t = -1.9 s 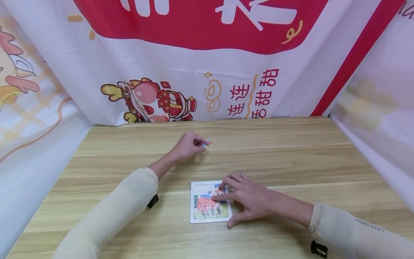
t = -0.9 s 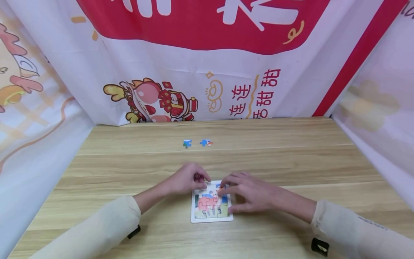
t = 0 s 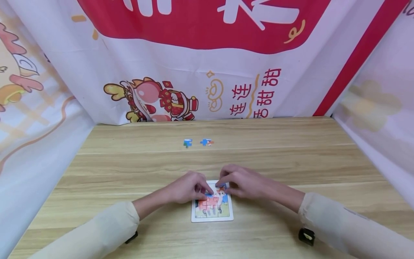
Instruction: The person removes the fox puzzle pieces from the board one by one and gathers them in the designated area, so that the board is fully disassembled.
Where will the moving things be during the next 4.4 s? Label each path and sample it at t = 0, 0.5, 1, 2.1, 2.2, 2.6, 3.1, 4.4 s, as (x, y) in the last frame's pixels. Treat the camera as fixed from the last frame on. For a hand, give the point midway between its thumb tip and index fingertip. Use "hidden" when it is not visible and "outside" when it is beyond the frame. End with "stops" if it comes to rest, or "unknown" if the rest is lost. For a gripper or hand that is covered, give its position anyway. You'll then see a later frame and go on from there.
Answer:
blue and orange fox-head puzzle piece: (222, 189) (221, 189) (221, 189) (223, 188) (223, 187) (224, 184) (225, 176) (230, 159)
right hand: (216, 189) (215, 188) (216, 187) (218, 185) (218, 184) (220, 181) (221, 172) (227, 153)

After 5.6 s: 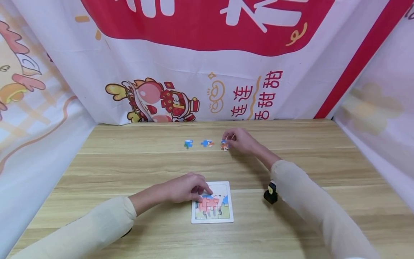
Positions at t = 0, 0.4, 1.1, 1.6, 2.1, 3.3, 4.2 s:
right hand: (222, 141) (220, 139) (220, 140) (221, 140) (222, 142) (224, 165) (213, 201)

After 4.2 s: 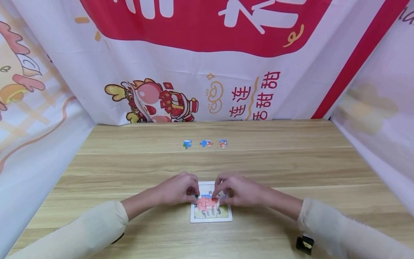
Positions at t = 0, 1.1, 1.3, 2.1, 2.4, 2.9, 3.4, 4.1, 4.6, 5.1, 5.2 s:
orange and green puzzle piece: (201, 201) (201, 200) (201, 200) (201, 200) (201, 199) (200, 193) (196, 180) (188, 161) (188, 157) stops
left hand: (196, 199) (195, 198) (195, 198) (195, 197) (194, 197) (193, 190) (191, 176) (183, 158) (183, 154) stops
right hand: (212, 200) (207, 219) stops

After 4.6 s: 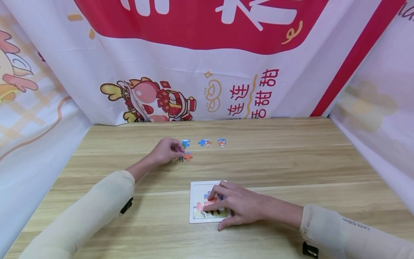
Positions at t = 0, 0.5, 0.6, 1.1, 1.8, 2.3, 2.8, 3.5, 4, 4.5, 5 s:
left hand: (181, 154) (181, 153) (181, 153) (182, 154) (186, 156) (197, 184) (203, 194) stops

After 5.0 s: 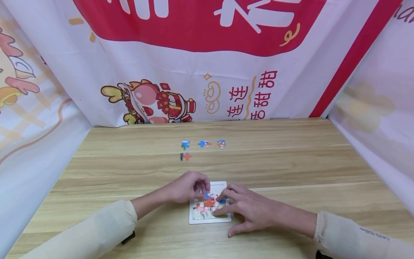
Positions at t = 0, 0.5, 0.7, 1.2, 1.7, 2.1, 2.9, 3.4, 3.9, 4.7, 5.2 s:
orange puzzle piece with blue tab: (209, 201) (209, 200) (209, 196) (208, 189) (205, 169) (205, 161) (204, 155) stops
left hand: (204, 196) (205, 191) (205, 189) (205, 180) (202, 163) (201, 155) (200, 150) (201, 151) (202, 152) (199, 162) (201, 178)

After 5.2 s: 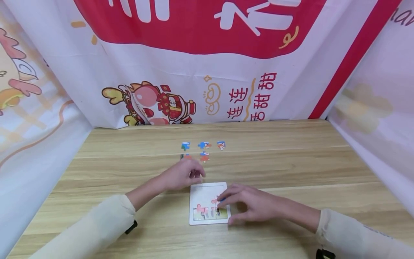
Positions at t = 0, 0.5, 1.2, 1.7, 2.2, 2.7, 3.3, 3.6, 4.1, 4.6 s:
white, orange and blue puzzle piece: (219, 202) (219, 202) (220, 200) (220, 200) (220, 200) (220, 200) (220, 200) (220, 200) (220, 195) (222, 179)
left hand: (201, 179) (204, 197) (207, 212) stops
right hand: (219, 214) (219, 202) (215, 199) (215, 200) (215, 200) (216, 199) (216, 197) (216, 197) (217, 191) (220, 176)

